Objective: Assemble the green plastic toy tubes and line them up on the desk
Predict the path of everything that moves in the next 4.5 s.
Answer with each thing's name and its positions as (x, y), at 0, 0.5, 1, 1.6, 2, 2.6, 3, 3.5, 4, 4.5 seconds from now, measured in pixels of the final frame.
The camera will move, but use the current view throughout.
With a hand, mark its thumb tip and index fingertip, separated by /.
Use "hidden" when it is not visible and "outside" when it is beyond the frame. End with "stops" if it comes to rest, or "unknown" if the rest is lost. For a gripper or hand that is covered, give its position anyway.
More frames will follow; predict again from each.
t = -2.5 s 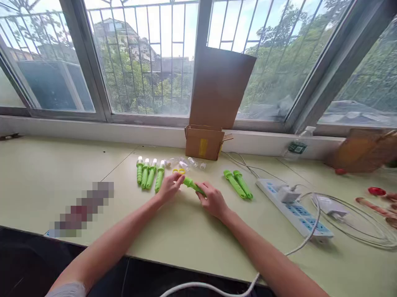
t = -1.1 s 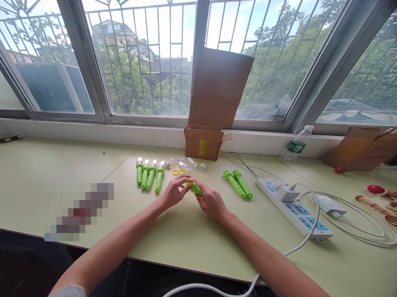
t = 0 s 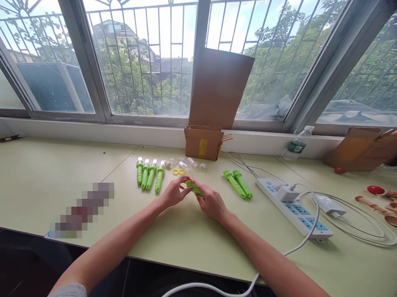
green plastic toy tube: (198, 191) (198, 192) (198, 193) (199, 191) (200, 191) (200, 194) (201, 198) (203, 201) stops
left hand: (193, 188)/(192, 181) (193, 188)/(188, 185) (193, 190)/(188, 188) (193, 189)/(190, 188) stops

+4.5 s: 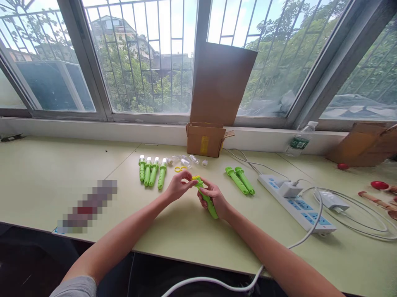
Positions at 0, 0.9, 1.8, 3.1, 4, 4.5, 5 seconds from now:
right hand: (201, 189)/(195, 178) (200, 184)/(200, 194) (202, 184)/(197, 190) (203, 183)/(201, 192) (200, 188)/(197, 187) (199, 192)/(199, 191) (199, 192)/(199, 191)

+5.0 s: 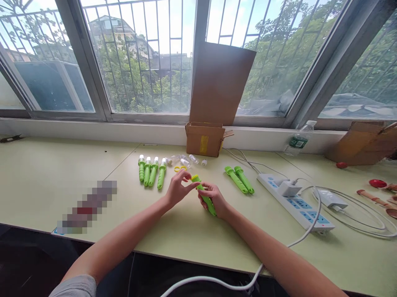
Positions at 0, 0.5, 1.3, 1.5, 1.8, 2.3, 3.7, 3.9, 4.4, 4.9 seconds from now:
green plastic toy tube: (205, 197) (205, 196) (202, 190) (203, 192) (203, 193) (202, 191) (203, 194) (201, 192) (201, 190) (204, 194)
right hand: (199, 192)/(199, 191) (199, 191)/(197, 190) (199, 188)/(200, 194) stops

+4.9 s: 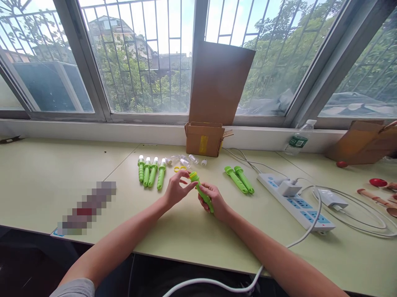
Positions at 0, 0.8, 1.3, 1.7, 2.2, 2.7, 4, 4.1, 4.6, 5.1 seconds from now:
green plastic toy tube: (203, 194) (202, 190) (203, 192) (200, 188) (201, 186) (202, 191) (200, 185) (200, 185) (200, 187) (199, 189)

